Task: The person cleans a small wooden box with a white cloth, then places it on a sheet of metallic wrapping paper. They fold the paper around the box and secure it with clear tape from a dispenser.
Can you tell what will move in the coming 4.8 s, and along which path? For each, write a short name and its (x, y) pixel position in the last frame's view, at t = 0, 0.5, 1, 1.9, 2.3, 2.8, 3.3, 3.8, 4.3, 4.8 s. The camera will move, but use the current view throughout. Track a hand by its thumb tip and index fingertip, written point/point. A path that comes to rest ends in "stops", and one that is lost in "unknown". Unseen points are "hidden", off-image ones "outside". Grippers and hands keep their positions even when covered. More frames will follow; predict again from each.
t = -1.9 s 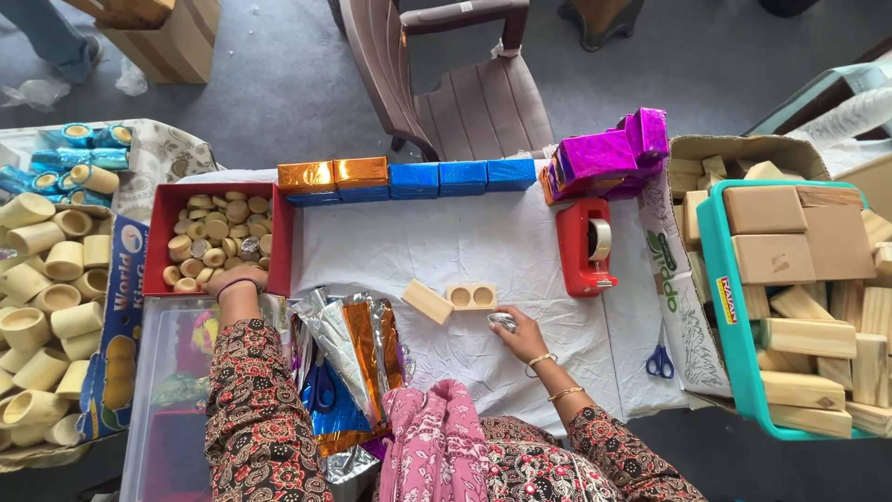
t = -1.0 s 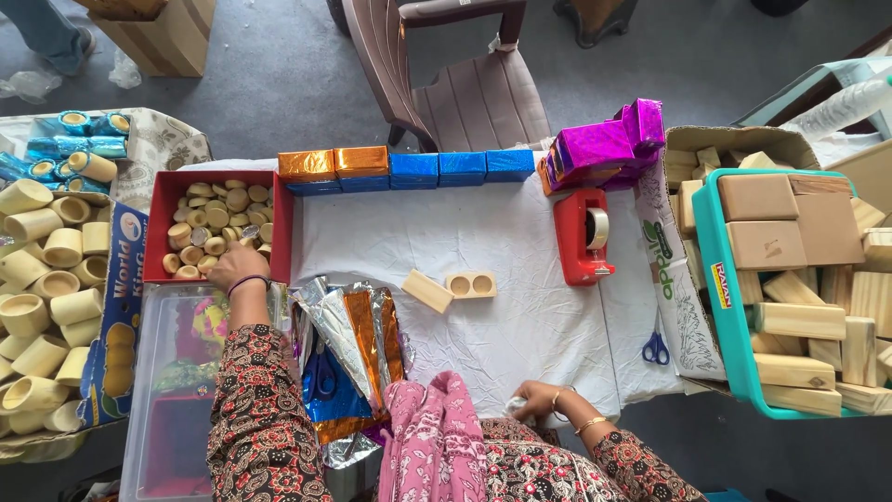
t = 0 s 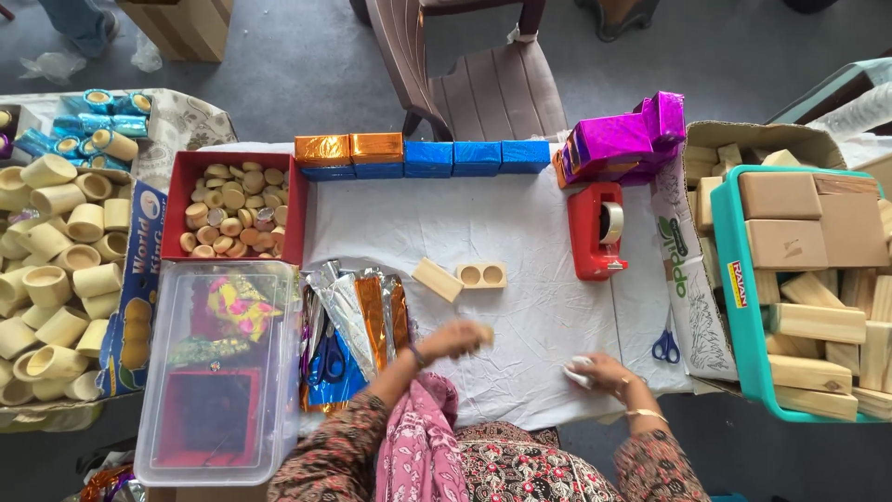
small white cloth: (578, 371) (592, 412) (555, 345) (494, 300) (494, 294) (490, 299) (499, 267) (493, 283) (503, 274) (503, 278)
small round wooden cup: (484, 335) (475, 326) (466, 316) (471, 299) (477, 300) (475, 288) (480, 272) (477, 280) (483, 273) (486, 282)
small round wooden cup: hidden hidden (452, 332) (472, 325) (469, 334) hidden hidden hidden hidden hidden
left hand: (484, 338)/(481, 344) (464, 430)/(454, 432) (460, 313)/(479, 311) (477, 304)/(490, 294) (475, 309)/(484, 292) (472, 298)/(481, 285) (474, 278)/(485, 265) (477, 283)/(488, 272) (479, 279)/(489, 267) (489, 287)/(497, 283)
right hand: (568, 368)/(567, 365) (586, 423)/(582, 417) (550, 352)/(549, 348) (492, 302)/(488, 288) (487, 301)/(487, 290) (487, 301)/(487, 288) (494, 274)/(493, 260) (488, 283)/(490, 271) (499, 278)/(500, 267) (495, 279)/(496, 269)

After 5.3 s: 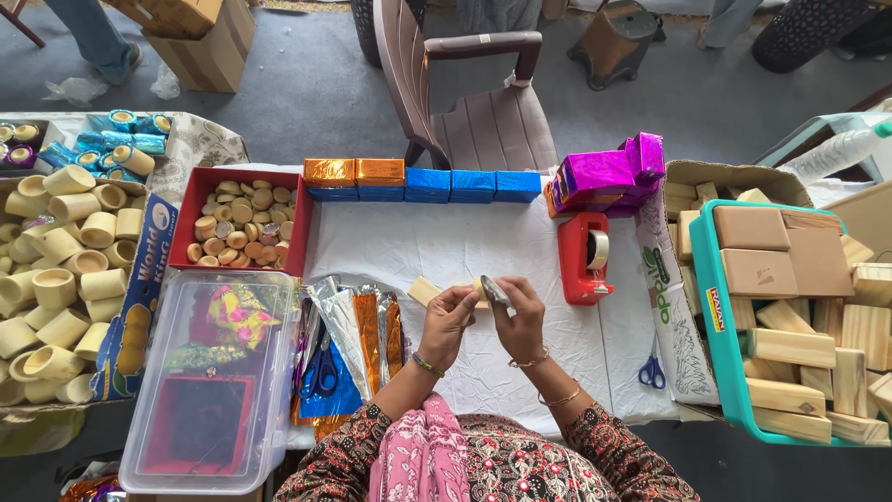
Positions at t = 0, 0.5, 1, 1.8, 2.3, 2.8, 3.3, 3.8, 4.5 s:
small white cloth: (495, 293) (483, 293) (488, 293) (485, 302) (491, 301) (496, 309) (491, 308) (490, 315) (495, 303)
small round wooden cup: (478, 289) (471, 285) (467, 291) (470, 293) (471, 297) (476, 304) (473, 300) (477, 310) (458, 305)
left hand: (473, 296)/(476, 295) (473, 293)/(475, 286) (457, 290)/(472, 282) (471, 296)/(480, 290) (474, 304)/(480, 300) (479, 310)/(484, 304) (476, 310)/(479, 298) (482, 322)/(480, 302) (457, 306)/(463, 309)
right hand: (495, 292)/(495, 276) (488, 300)/(484, 284) (478, 293)/(477, 287) (490, 299)/(480, 288) (493, 302)/(491, 293) (495, 308)/(493, 297) (493, 313)/(488, 301) (491, 318)/(489, 310) (498, 309)/(493, 297)

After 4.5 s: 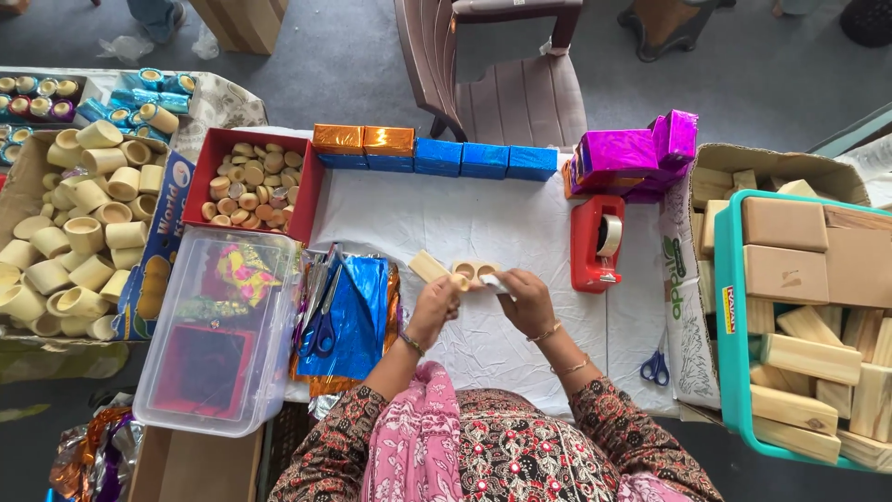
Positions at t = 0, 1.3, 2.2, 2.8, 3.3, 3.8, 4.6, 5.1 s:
small white cloth: (493, 283) (484, 293) (477, 279) (469, 279) (467, 281) (464, 296) (465, 285) (470, 273)
left hand: (459, 282)/(465, 286) (469, 264)/(496, 263) (445, 254)/(475, 256) (447, 262)/(475, 266) (439, 259)/(471, 256) (440, 259)/(473, 258) (444, 263)/(480, 264) (444, 264)/(469, 262)
right hand: (496, 289)/(492, 276) (488, 298)/(482, 281) (474, 285)/(475, 272) (466, 286)/(465, 269) (463, 286)/(463, 270) (460, 294)/(459, 274) (464, 288)/(463, 272) (464, 279)/(466, 264)

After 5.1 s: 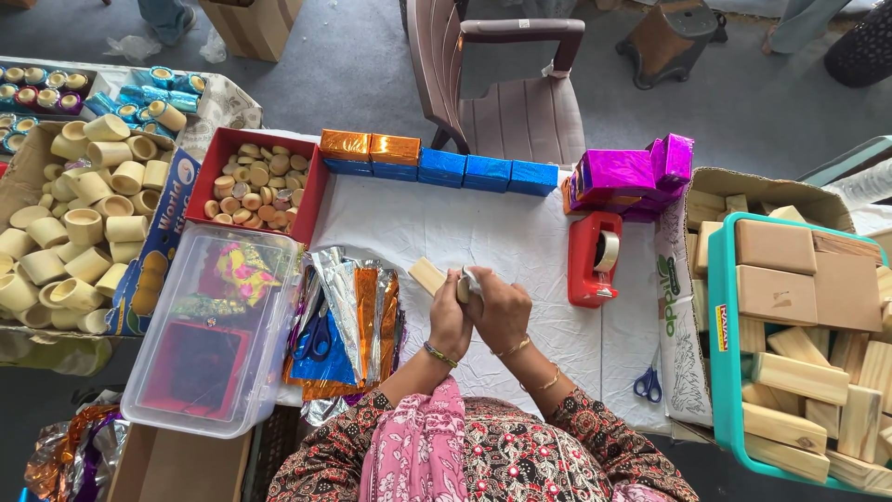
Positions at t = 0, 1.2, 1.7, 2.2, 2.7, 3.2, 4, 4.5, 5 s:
small white cloth: (472, 282) (492, 289) (490, 295) (486, 291) (480, 292) (480, 314) (487, 308) (487, 309) (478, 314)
left hand: (446, 273)/(471, 272) (453, 271)/(470, 275) (477, 293)/(490, 279) (475, 288)/(486, 274) (470, 289)/(469, 249) (466, 287)/(465, 258) (485, 278)/(488, 254) (469, 279)/(497, 273) (466, 283)/(489, 277)
right hand: (466, 288)/(469, 273) (484, 293)/(484, 279) (478, 302)/(473, 289) (475, 297)/(471, 289) (472, 302)/(470, 285) (473, 314)/(472, 297) (481, 310)/(477, 298) stops

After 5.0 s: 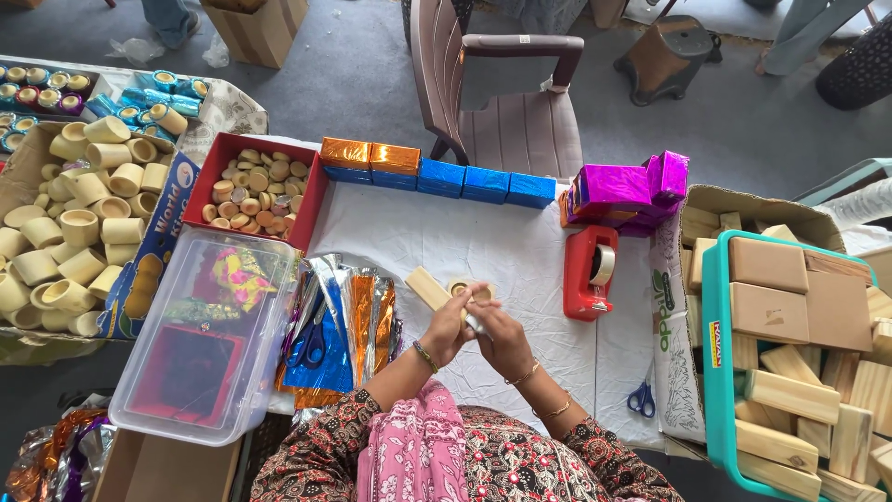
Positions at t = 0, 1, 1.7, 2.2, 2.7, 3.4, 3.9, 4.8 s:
small white cloth: (475, 322) (489, 320) (477, 328) (482, 331) (496, 293) (499, 298) (539, 306) (531, 305)
wooden box lid: (428, 290) (428, 290) (428, 290) (428, 290) (428, 290) (474, 283) (460, 293) (460, 293)
small round wooden cup: (464, 317) hidden hidden (467, 317) (484, 291) hidden hidden hidden
left hand: (463, 291)/(487, 285) (471, 298)/(476, 269) (471, 289)/(460, 272) (451, 293)/(475, 299) (438, 303)/(449, 305) (464, 304)/(468, 273) (431, 310)/(418, 279) (343, 321)/(341, 314)
right hand: (479, 318)/(473, 301) (477, 321)/(470, 318) (473, 326)/(470, 309) (465, 330)/(470, 307) (479, 303)/(489, 281) (481, 311)/(493, 281) (533, 315)/(546, 288) (398, 336)/(395, 330)

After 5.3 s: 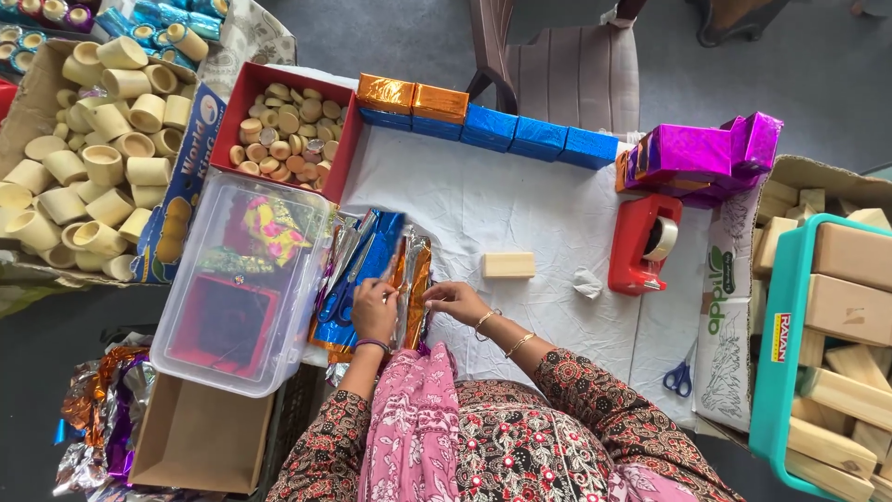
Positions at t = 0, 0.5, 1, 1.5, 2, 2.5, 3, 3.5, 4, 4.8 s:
orange metallic wrapping sheet: (413, 290) (413, 290) (405, 282) (406, 280) (401, 280) (399, 279) (402, 277) (400, 272) (413, 267) (439, 214)
left hand: (396, 292)/(391, 291) (392, 287)/(381, 292) (388, 283)/(380, 286) (401, 290)/(387, 287) (386, 293)/(382, 288) (383, 288)/(376, 291) (377, 295)/(347, 266) (370, 286)/(338, 259) (382, 298)/(340, 258) (460, 226)/(465, 219)
right hand: (427, 304)/(424, 298) (403, 293)/(400, 288) (390, 277)/(393, 285) (395, 279)/(398, 284) (398, 269)/(394, 278) (391, 258)/(383, 280) (393, 271)/(392, 271) (403, 270)/(400, 270) (454, 250)/(455, 250) (524, 282)/(527, 247)

